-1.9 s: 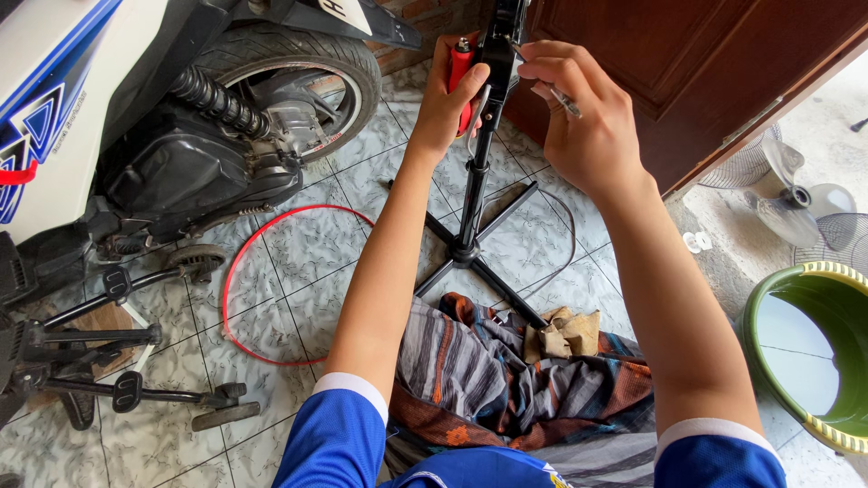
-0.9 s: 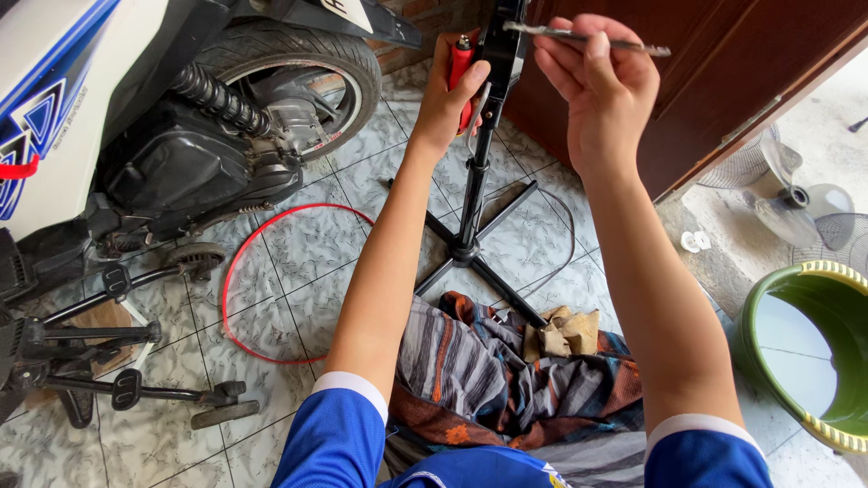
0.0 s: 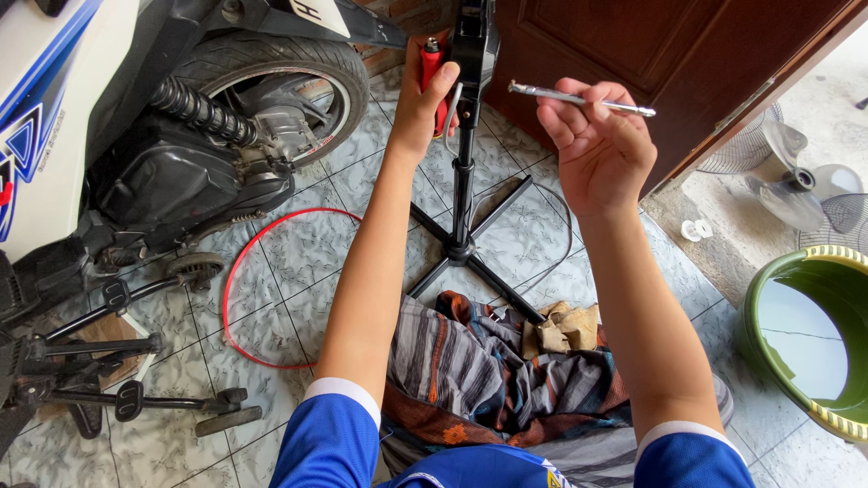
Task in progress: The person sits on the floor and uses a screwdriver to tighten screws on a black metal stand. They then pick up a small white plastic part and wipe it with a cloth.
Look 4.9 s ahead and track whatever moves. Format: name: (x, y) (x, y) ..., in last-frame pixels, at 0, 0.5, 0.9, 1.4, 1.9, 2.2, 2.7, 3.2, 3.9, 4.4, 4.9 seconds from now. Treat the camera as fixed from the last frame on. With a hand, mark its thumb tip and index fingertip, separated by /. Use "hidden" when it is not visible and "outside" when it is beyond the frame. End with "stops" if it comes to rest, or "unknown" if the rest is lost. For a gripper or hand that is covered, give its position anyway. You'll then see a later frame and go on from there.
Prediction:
red screwdriver handle: (433, 79) (428, 86) (422, 107) (447, 236) (576, 264) (595, 258) (593, 275) (593, 275) (593, 273) (594, 275) (575, 265)
metal screwdriver shaft: (582, 99) (591, 212) (645, 250) (661, 256) (661, 247) (672, 234) (712, 161) (714, 145) (711, 169) (700, 181) (679, 216)
left hand: (452, 69)/(445, 41) (441, 63)/(441, 37) (423, 76)/(421, 64) (462, 212)/(455, 218) (595, 267)/(590, 270) (612, 263)/(609, 264) (601, 281)/(610, 258) (601, 283)/(613, 263) (601, 282)/(613, 263) (602, 285)/(613, 263) (593, 272)/(592, 269)
right hand: (604, 103)/(597, 94) (594, 219)/(590, 212) (637, 247)/(633, 232) (669, 262)/(665, 248) (675, 263)/(664, 250) (680, 249)/(671, 237) (701, 168)/(709, 158) (698, 152)/(710, 142) (721, 181)/(711, 168) (716, 194)/(701, 179) (689, 230)/(680, 221)

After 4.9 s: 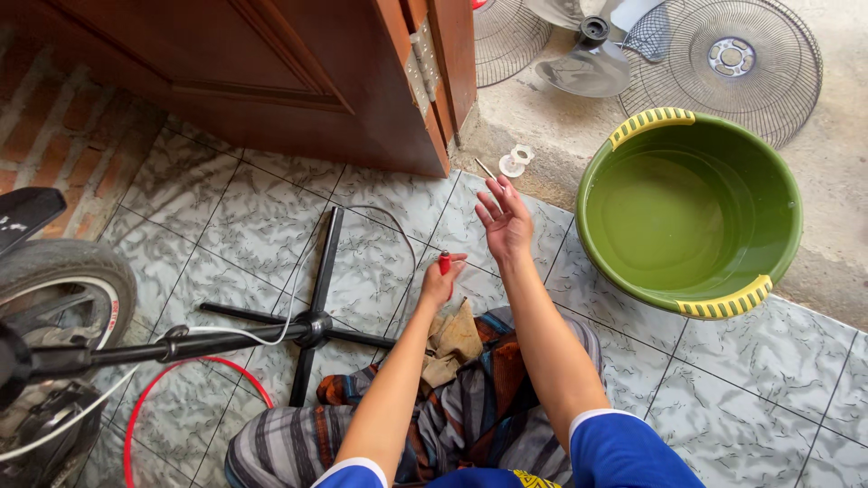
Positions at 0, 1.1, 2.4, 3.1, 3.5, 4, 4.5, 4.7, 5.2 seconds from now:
red screwdriver handle: (445, 266) (175, 447) (98, 374) (97, 366) (101, 364) (107, 362) (106, 358) (106, 362) (110, 354)
metal screwdriver shaft: (492, 178) (318, 319) (187, 425) (159, 432) (151, 480) (156, 487) outside outside outside
left hand: (463, 264)/(465, 256) (178, 420)/(187, 417) (86, 359)/(112, 327) (86, 354)/(109, 323) (88, 351)/(115, 325) (90, 349)/(113, 318) (91, 345)/(115, 318) (85, 350)/(110, 324) (90, 344)/(117, 318)
right hand: (506, 190)/(499, 178) (322, 310)/(309, 306) (175, 424)/(176, 410) (142, 447)/(144, 428) (171, 482)/(151, 464) outside/(140, 458) outside outside outside

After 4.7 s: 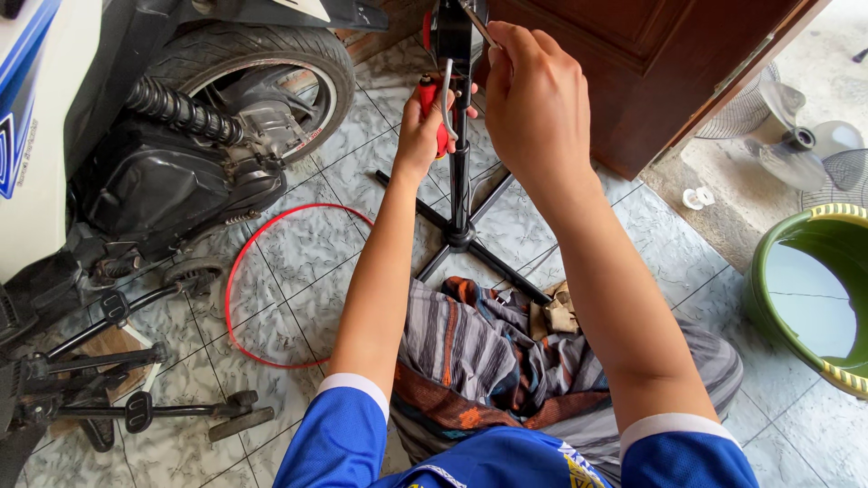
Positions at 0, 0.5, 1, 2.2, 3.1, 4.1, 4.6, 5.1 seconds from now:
red screwdriver handle: (431, 110) (430, 109) (430, 107) (431, 109) (430, 112) (428, 111) (429, 121) (434, 136)
metal screwdriver shaft: (484, 33) (480, 25) (475, 19) (487, 37) hidden (501, 65) (523, 60) (554, 94)
right hand: (499, 45)/(495, 25) (474, 20)/(471, 17) (488, 23)/(485, 13) (506, 45)/(500, 34) (479, 7)/(473, 46) (509, 67)/(490, 48) (536, 64)/(519, 54) (565, 101)/(550, 94)

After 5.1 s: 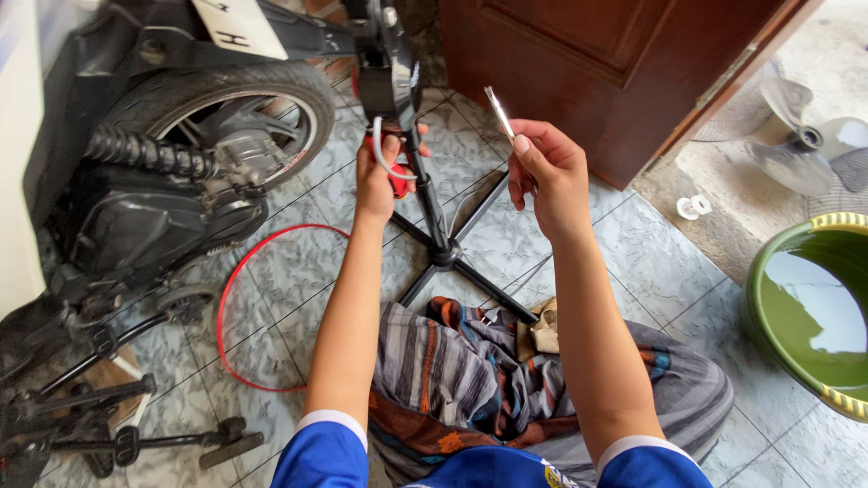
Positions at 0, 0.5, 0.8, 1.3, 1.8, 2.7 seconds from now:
metal screwdriver shaft: (509, 131) (500, 97) (470, 2) hidden hidden (467, 56)
right hand: (519, 139)/(506, 131) (515, 125)/(513, 95) (494, 20)/outside unknown

